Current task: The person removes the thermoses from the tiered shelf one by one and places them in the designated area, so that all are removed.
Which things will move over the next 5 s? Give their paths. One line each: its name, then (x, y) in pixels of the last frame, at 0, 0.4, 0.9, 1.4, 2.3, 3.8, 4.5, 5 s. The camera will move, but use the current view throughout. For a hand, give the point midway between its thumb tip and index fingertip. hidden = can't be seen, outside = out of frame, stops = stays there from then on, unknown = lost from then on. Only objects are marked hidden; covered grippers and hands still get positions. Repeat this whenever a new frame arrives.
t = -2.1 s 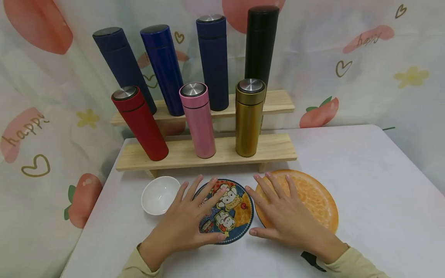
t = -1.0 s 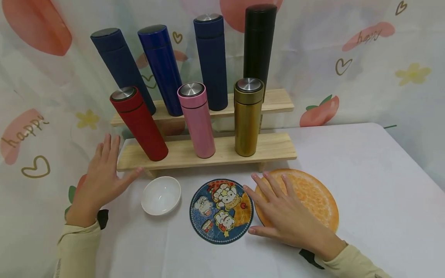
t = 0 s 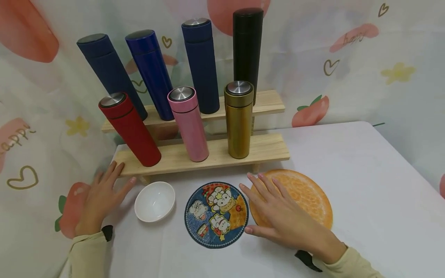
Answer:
gold thermos: (238, 120) (238, 120) (238, 120) (238, 120) (238, 120) (255, 114) (301, 99) (312, 102)
right hand: (250, 207) (254, 198) (262, 182) (268, 151) (256, 124) (265, 118) (304, 106) (316, 107)

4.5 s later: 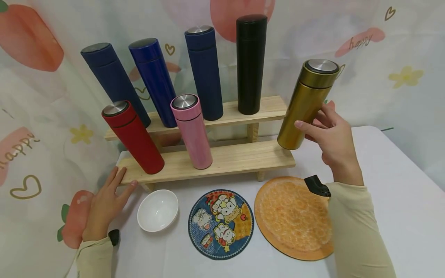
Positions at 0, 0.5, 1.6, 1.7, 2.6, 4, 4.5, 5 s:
gold thermos: (307, 104) (317, 108) (306, 118) (305, 118) stops
right hand: (310, 111) (322, 112) (312, 120) (312, 121) (313, 119) (241, 116) (215, 125) (207, 133)

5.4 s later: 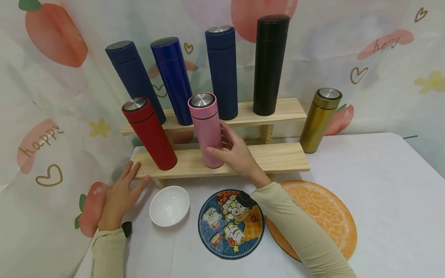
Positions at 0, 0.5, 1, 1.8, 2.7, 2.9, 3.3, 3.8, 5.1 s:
pink thermos: (207, 130) (208, 131) (210, 131) (245, 115) (340, 88) (356, 88) (381, 93) (369, 108) (347, 120)
right hand: (221, 133) (222, 134) (224, 134) (258, 122) (341, 98) (355, 97) (379, 101) (373, 112) (353, 121)

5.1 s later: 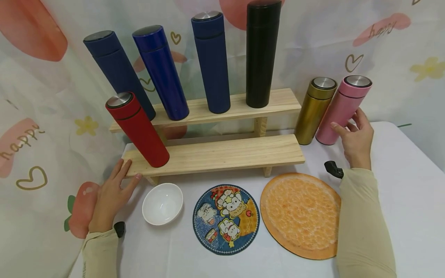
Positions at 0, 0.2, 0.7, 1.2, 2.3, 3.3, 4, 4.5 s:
right hand: (348, 112) (348, 112) (358, 109) (393, 85) (278, 95) (165, 126) (153, 130) (159, 134)

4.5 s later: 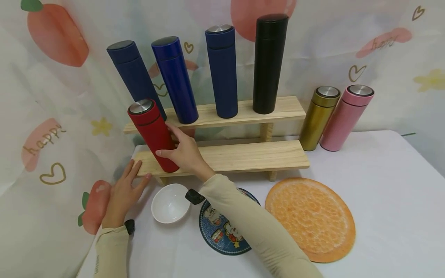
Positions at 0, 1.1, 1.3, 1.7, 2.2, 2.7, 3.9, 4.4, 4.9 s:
red thermos: (154, 136) (192, 127) (203, 129) (227, 126) (264, 111) (304, 98) (410, 96) (395, 117) (382, 123)
right hand: (170, 136) (208, 131) (218, 131) (241, 130) (274, 114) (309, 102) (406, 98) (398, 114) (386, 120)

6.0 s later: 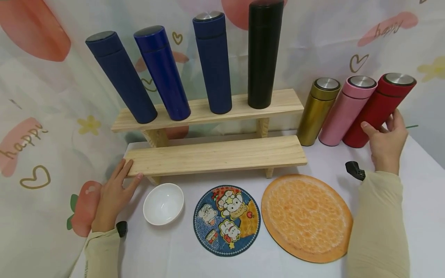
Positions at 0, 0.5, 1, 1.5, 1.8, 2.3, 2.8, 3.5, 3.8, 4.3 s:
black thermos: (264, 54) (264, 54) (264, 54) (264, 54) (264, 54) (264, 54) (260, 54) (263, 57) (275, 61) (318, 72)
right hand: (382, 109) (418, 92) (384, 72) (334, 76) (313, 80) (282, 70) (274, 64) (275, 63) (284, 68) (312, 78)

